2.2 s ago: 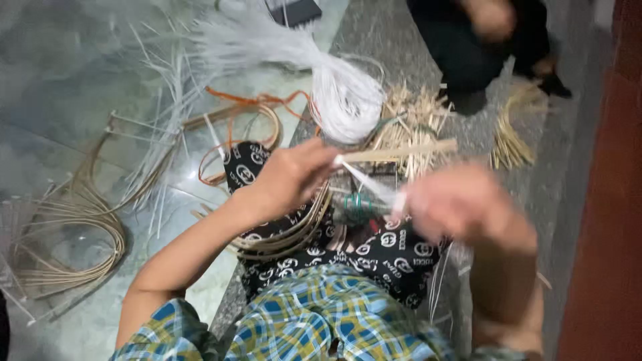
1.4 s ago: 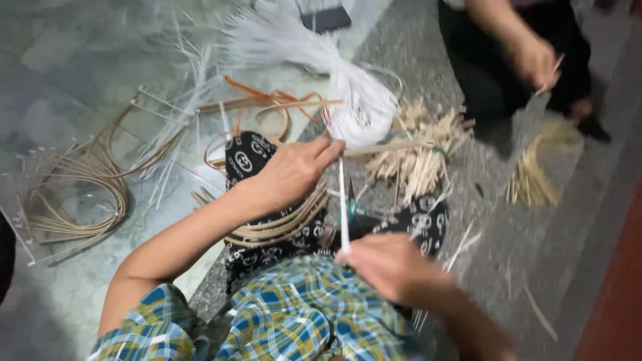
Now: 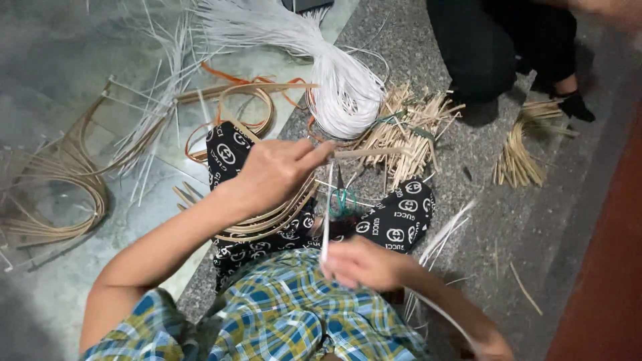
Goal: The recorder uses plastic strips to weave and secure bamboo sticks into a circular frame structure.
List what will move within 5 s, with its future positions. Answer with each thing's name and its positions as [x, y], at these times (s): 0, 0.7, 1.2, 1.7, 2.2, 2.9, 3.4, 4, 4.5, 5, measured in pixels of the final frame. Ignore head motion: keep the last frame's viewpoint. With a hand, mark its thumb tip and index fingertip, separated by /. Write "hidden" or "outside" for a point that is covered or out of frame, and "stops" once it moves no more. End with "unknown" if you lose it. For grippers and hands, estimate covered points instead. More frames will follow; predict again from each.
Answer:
curved bamboo frame with crossbar: [236, 89] [240, 102] [240, 115] [248, 107] [239, 111] [239, 120] [236, 116] [248, 114] [253, 124] [254, 138]
white plastic strip: [327, 216] [316, 191] [380, 209] [310, 181] [316, 167] [322, 177] [317, 171] [312, 202] [309, 210] [323, 194]
left hand: [310, 167]/[328, 145] [279, 157]/[297, 136] [282, 148]/[286, 144] [298, 176]/[302, 152] [299, 178]/[295, 169] [298, 179]/[294, 161] [297, 178]/[295, 166] [288, 171]/[299, 152] [290, 169]/[301, 152] [289, 171]/[295, 156]
right hand: [335, 266]/[333, 274] [334, 228]/[336, 244] [468, 267]/[470, 267] [313, 196]/[308, 193] [331, 165]/[326, 168] [329, 187]/[332, 188] [332, 169]/[334, 169] [322, 222]/[318, 226] [314, 220]/[314, 232] [334, 208]/[334, 217]

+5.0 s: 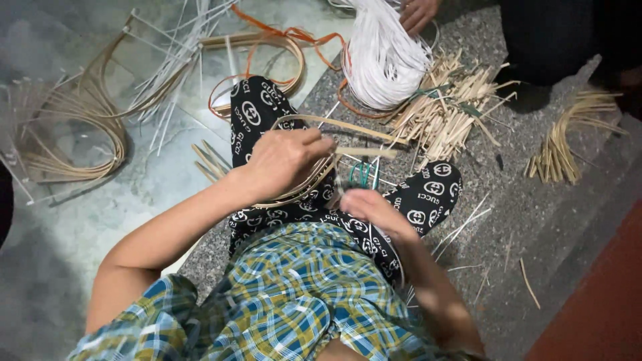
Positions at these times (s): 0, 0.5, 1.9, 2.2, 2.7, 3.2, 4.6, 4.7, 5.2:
curved bamboo frame with crossbar: [289, 117] [313, 122] [312, 133] [312, 131] [232, 106] [206, 92] [200, 90] stops
white plastic strip: [339, 183] [386, 167] [369, 152] [354, 195] [322, 186] [295, 152] [317, 173] [314, 194] [315, 186]
left hand: [319, 159]/[328, 144] [348, 161]/[356, 150] [351, 183]/[351, 172] [335, 179]/[344, 170] [309, 160]/[321, 142] [285, 159]/[284, 154] [295, 171]/[300, 154] [286, 172]/[300, 149] [288, 170]/[290, 152]
right hand: [349, 200]/[346, 209] [408, 190]/[412, 171] [397, 118]/[390, 128] [369, 221]/[357, 227] [330, 206]/[326, 223] [307, 151]/[299, 149] [322, 191]/[322, 197] [324, 228]/[323, 239] [334, 212]/[326, 225]

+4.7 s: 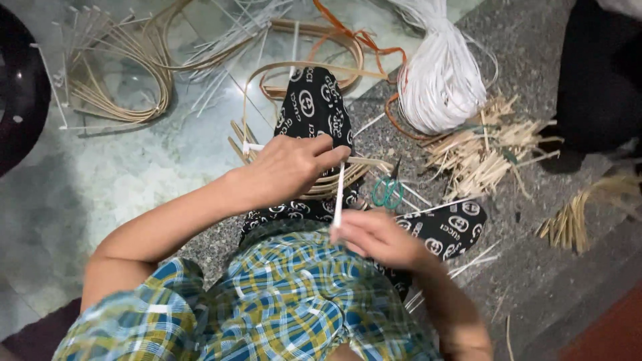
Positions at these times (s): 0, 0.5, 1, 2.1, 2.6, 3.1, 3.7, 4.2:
curved bamboo frame with crossbar: [263, 68] [259, 66] [244, 62] [267, 65] [265, 69] [262, 69] [255, 64] [260, 60]
white plastic strip: [339, 198] [344, 190] [346, 187] [349, 170] [346, 169] [345, 163] [333, 179] [367, 132]
left hand: [320, 170]/[341, 151] [322, 168]/[329, 151] [320, 166]/[324, 151] [343, 170]/[348, 159] [328, 165]/[346, 147] [334, 172]/[341, 158] [328, 164]/[331, 156] [336, 180]/[338, 177]
right hand: [342, 233]/[337, 244] [357, 221]/[346, 231] [358, 234]/[349, 246] [353, 180]/[344, 164] [351, 188]/[341, 187] [354, 169]/[350, 169] [338, 199]/[335, 206] [394, 96]/[390, 94]

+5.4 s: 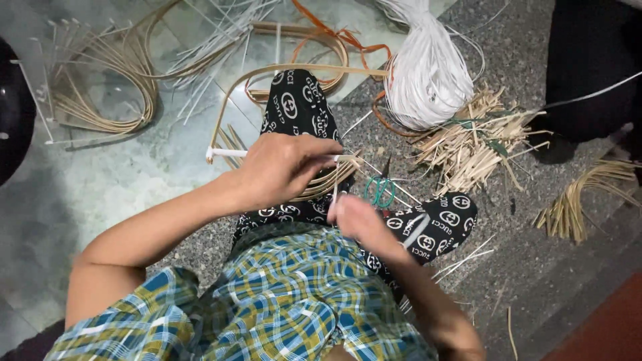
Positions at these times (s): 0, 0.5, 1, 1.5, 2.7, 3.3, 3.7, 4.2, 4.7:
curved bamboo frame with crossbar: [251, 72] [265, 68] [251, 78] [253, 72] [253, 69] [259, 85] [263, 86] [264, 83] [257, 95]
white plastic strip: [335, 191] [351, 166] [348, 189] [359, 127] [370, 135] [384, 175] [369, 200] [383, 208] [372, 185]
left hand: [329, 165]/[338, 152] [331, 168]/[340, 161] [324, 164]/[327, 162] [332, 188]/[341, 180] [336, 184]/[343, 173] [340, 159]/[352, 157] [356, 168]/[369, 164] [370, 173]/[382, 171] [385, 159]/[394, 149]
right hand: [339, 215]/[334, 220] [353, 175]/[347, 182] [362, 202]/[357, 213] [384, 80]/[380, 78] [401, 103]/[392, 121] [382, 187]/[375, 173] [375, 177]/[373, 171] [400, 182]/[389, 172] [402, 155]/[402, 145]

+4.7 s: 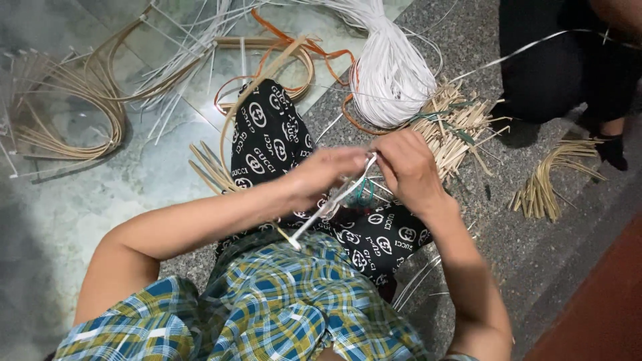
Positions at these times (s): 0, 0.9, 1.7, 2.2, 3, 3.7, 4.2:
curved bamboo frame with crossbar: [233, 112] [224, 158] [194, 199] [192, 186] [212, 182] [209, 181] [207, 185]
white plastic strip: [351, 189] [388, 198] [391, 216] [361, 197] [346, 197] [382, 205] [365, 223]
left hand: [362, 163]/[371, 153] [333, 56]/[340, 51] [340, 186]/[349, 176] [344, 198]/[357, 188] [377, 229]/[372, 203] [350, 207]/[379, 195] [352, 212]/[379, 195]
right hand: [377, 158]/[375, 148] [391, 170]/[391, 165] [366, 182]/[376, 179] [377, 173]/[379, 169] [380, 171]/[381, 172] [401, 200]/[398, 210] [367, 243]/[358, 236]

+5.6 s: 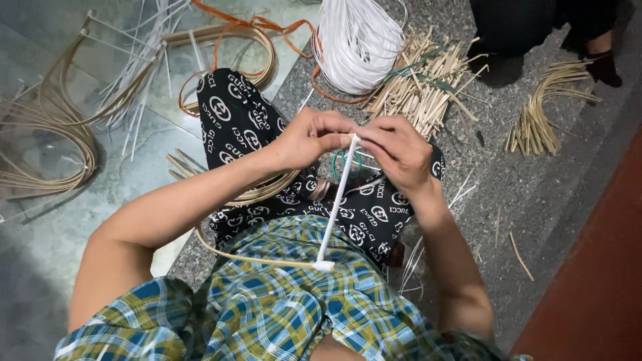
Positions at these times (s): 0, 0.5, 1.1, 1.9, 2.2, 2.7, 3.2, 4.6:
curved bamboo frame with crossbar: [199, 226] [185, 243] [184, 246] [177, 242] [175, 246] [185, 241] [187, 247] [194, 241]
white plastic strip: [366, 160] [364, 161] [376, 165] [356, 190] [360, 162] [358, 176] [349, 144] [367, 148]
left hand: [349, 139]/[360, 133] [352, 161]/[365, 153] [356, 182]/[368, 180] [324, 171]/[354, 162] [322, 181]/[361, 164] [332, 162]/[352, 153] [334, 146]/[346, 136] [330, 137]/[339, 132]
right hand: [361, 140]/[363, 124] [359, 158]/[363, 146] [380, 146]/[388, 150] [360, 209]/[354, 205] [375, 136]/[368, 159] [356, 190]/[360, 205] [353, 149]/[351, 141] [360, 142]/[365, 143]

